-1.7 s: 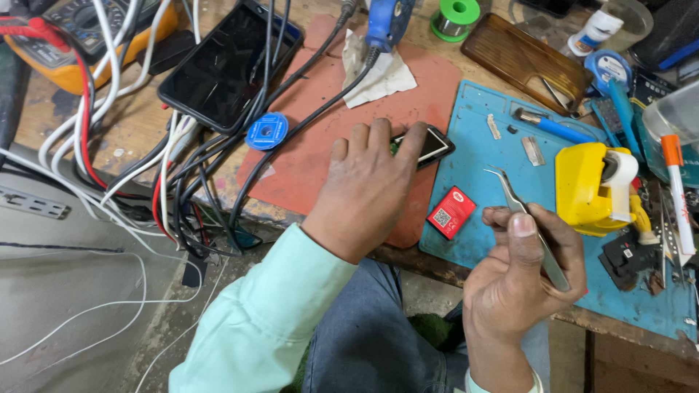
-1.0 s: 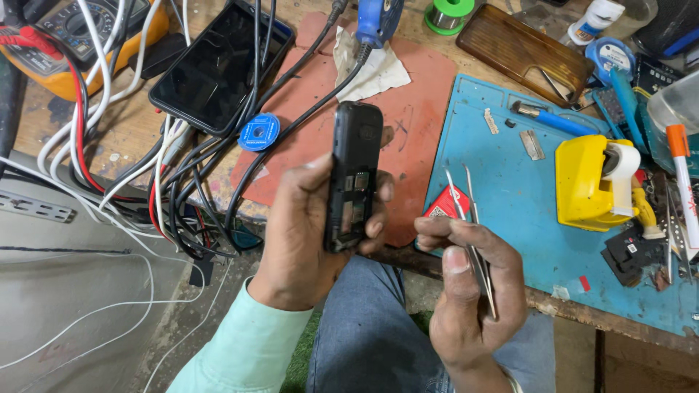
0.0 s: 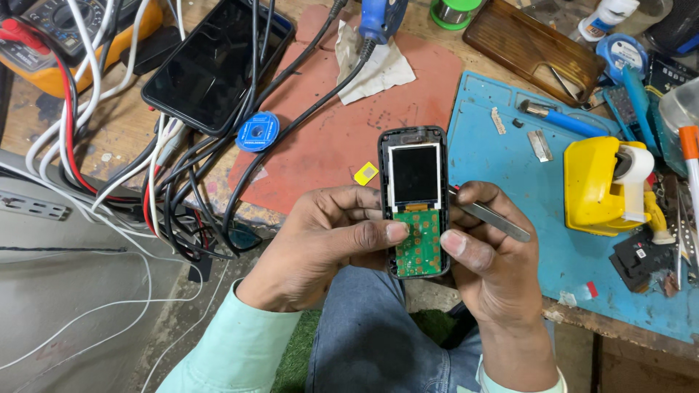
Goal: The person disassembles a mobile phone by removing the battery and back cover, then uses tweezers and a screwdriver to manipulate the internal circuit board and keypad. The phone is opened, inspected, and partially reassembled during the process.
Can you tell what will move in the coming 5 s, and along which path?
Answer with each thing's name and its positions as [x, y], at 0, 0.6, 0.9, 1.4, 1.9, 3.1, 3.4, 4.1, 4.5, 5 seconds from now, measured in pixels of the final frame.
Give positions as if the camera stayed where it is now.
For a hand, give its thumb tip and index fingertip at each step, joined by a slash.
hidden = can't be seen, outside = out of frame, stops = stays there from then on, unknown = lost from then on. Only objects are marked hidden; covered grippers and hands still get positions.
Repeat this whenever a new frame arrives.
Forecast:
black phone housing: [414, 199] [416, 198] [404, 186] [404, 196] [410, 186] [380, 212] [384, 219] [384, 230] [384, 238] [384, 246]
green circuit board with screen: [416, 224] [419, 223] [406, 212] [407, 223] [396, 212] [389, 229] [392, 237] [389, 255] [387, 261] [385, 271]
metal tweezers: [489, 216] [494, 215] [485, 217] [482, 222] [473, 238] [483, 286] [546, 291] [562, 305] [576, 314] [581, 324]
left hand: [392, 229]/[404, 212] [389, 226]/[405, 211] [393, 221]/[392, 210] [394, 228]/[397, 220] [400, 222]/[408, 166] [351, 243]/[392, 180] [354, 241]/[394, 204] [346, 257]/[392, 210] [349, 262]/[396, 218] [342, 272]/[394, 220]
right hand: [451, 234]/[462, 195] [453, 235]/[461, 201] [441, 238]/[458, 204] [446, 251]/[453, 213] [412, 277]/[451, 230] [442, 309]/[472, 304] [469, 301]/[493, 229] [451, 338]/[496, 315] [439, 326]/[470, 290] [441, 345]/[466, 304]

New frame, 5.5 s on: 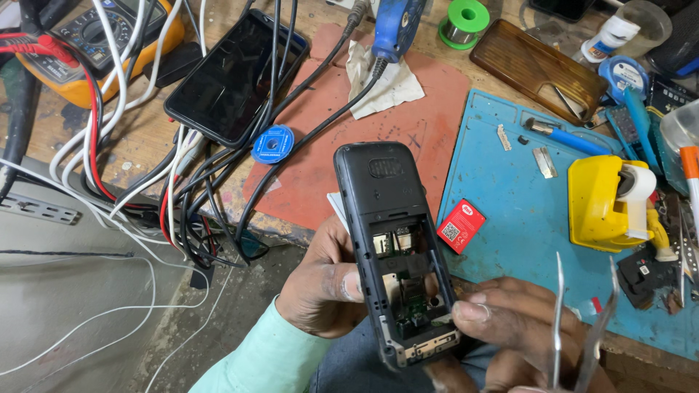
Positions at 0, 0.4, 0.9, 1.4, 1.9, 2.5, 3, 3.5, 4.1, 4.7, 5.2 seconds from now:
black phone housing: [395, 253] [432, 214] [432, 191] [364, 199] [367, 203] [369, 216] [370, 202] [375, 203] [364, 209] [364, 215] [370, 229]
green circuit board with screen: [401, 277] [419, 241] [437, 222] [368, 223] [364, 228] [357, 241] [359, 240] [363, 245] [385, 231] [400, 246] [430, 260]
metal tweezers: [579, 333] [527, 293] [503, 253] [494, 236] [450, 218] [453, 212] [491, 198] [500, 204] [446, 230] [459, 226] [468, 217]
left hand: [367, 280]/[404, 240] [422, 270]/[405, 175] [361, 197]/[383, 145] [319, 173]/[393, 192] [319, 176]/[384, 179] [324, 172]/[394, 196] [335, 178]/[382, 184] [360, 201]/[378, 136] [375, 229]/[372, 141] [388, 233]/[364, 137] [385, 232]/[366, 175]
right hand: [432, 345]/[470, 306] [447, 301]/[509, 286] [473, 257]/[494, 243] [504, 245]/[494, 206] [432, 203]/[445, 186] [443, 195]/[428, 182] [478, 215]/[478, 184] [438, 217]/[469, 198] [383, 267]/[427, 199] [409, 264]/[442, 198] [458, 241]/[443, 197]

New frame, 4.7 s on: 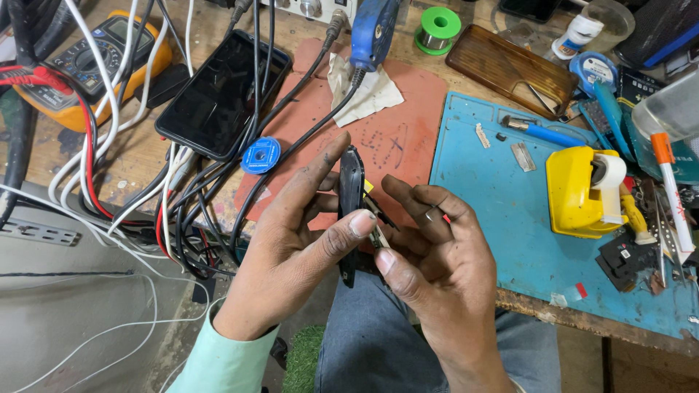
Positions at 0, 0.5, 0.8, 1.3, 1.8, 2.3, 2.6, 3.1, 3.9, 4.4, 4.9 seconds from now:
black phone housing: [349, 214] [359, 227] [372, 230] [361, 218] [348, 208] [337, 197] [348, 184] [362, 182] [347, 192] stops
green circuit board with screen: [380, 238] [410, 250] [428, 252] [403, 236] [386, 219] [370, 223] [378, 220] [374, 221] [391, 224] [386, 228] [381, 232]
metal tweezers: [433, 216] [446, 207] [460, 202] [461, 208] [446, 211] [439, 195] [434, 186] [489, 188] [494, 202] stops
left hand: [366, 225]/[342, 140] [365, 226]/[347, 175] [362, 222]/[358, 177] [349, 214]/[342, 169] [342, 199]/[333, 157] [348, 206]/[336, 139] [357, 198]/[341, 136] [368, 185]/[371, 138] [398, 268]/[377, 228] [390, 284]/[372, 236] [387, 292]/[367, 241]
right hand: [389, 253]/[418, 192] [434, 230]/[421, 192] [451, 222]/[431, 189] [434, 235]/[439, 188] [405, 231]/[428, 191] [378, 211]/[384, 171] [387, 214]/[397, 170] [427, 221]/[445, 191] [562, 229]/[572, 215] outside outside

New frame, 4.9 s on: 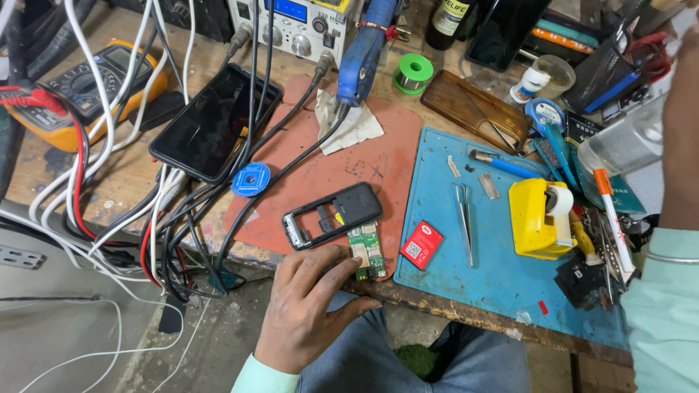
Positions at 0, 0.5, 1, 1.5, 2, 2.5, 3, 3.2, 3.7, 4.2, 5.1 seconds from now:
green circuit board with screen: [366, 251] [362, 245] [358, 245] [353, 243] [349, 255] [350, 258] [349, 254] [352, 255] [354, 253] [358, 255] [352, 260]
brown bottle with yellow label: [448, 19] [436, 7] outside [416, 103] [396, 228] [386, 229] [444, 164] [443, 79] [406, 58] stops
blue-handled brush: [508, 166] [508, 166] [508, 166] [508, 166] [508, 166] [508, 166] [508, 166] [508, 166] [508, 166] [508, 166] [511, 134]
left hand: [371, 307]/[354, 259] [363, 300]/[348, 253] [363, 301]/[346, 254] [355, 300]/[339, 253] [355, 309]/[338, 258] [356, 312]/[339, 261] [355, 312]/[338, 261] [358, 313]/[339, 263] [358, 312]/[340, 262] [364, 312]/[343, 263] [366, 279]/[330, 258]
right hand: [629, 60]/[682, 41] [428, 4]/outside outside unknown

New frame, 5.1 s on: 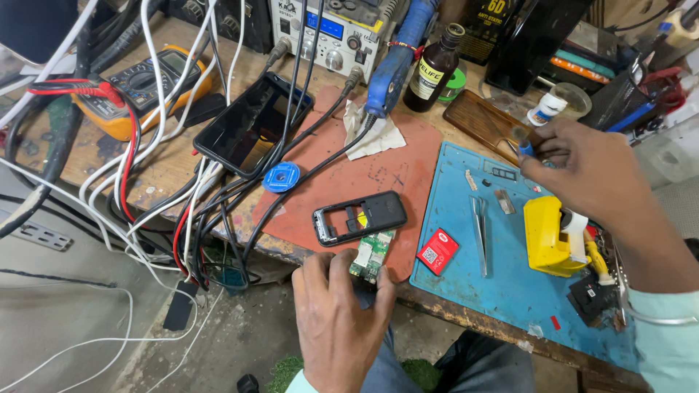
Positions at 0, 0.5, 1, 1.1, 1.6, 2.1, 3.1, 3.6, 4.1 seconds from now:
green circuit board with screen: [371, 257] [369, 265] [364, 264] [364, 266] [360, 265] [364, 262] [367, 265] [365, 266] [366, 272]
blue-handled brush: [526, 151] [473, 302] [404, 292] [399, 282] [389, 289] [403, 298] [406, 294] [413, 306] [403, 295]
left hand: [384, 275]/[351, 253] [371, 296]/[342, 266] [365, 292]/[338, 267] [365, 294]/[339, 268] [365, 292]/[340, 268] [367, 293]/[341, 267] [369, 294]/[344, 268] [369, 297]/[345, 270] [367, 299]/[346, 272]
right hand: [521, 166]/[534, 141] [437, 282]/[434, 259] [384, 286]/[394, 267] [379, 279]/[388, 259] [373, 279]/[383, 262] [386, 287]/[392, 268] [383, 290]/[390, 264] [383, 296]/[390, 268] [379, 297]/[388, 269]

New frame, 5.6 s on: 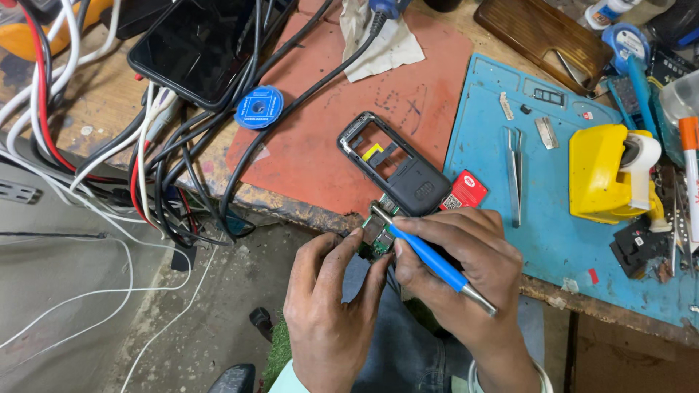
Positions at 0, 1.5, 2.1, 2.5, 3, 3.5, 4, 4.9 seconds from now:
blue-handled brush: [431, 258] [447, 206] [446, 237] [459, 245] [477, 250] [462, 236] [453, 239] [445, 251]
left hand: [383, 260]/[354, 232] [379, 260]/[348, 224] [375, 258]/[345, 221] [378, 260]/[347, 223] [380, 263]/[351, 226] [381, 263]/[351, 228] [379, 261]/[350, 226] [379, 252]/[351, 219]
right hand: [403, 254]/[413, 224] [405, 230]/[399, 190] [409, 250]/[407, 211] [403, 252]/[399, 213] [425, 258]/[418, 221] [419, 253]/[421, 217] [413, 241]/[413, 212] [409, 238]/[413, 213]

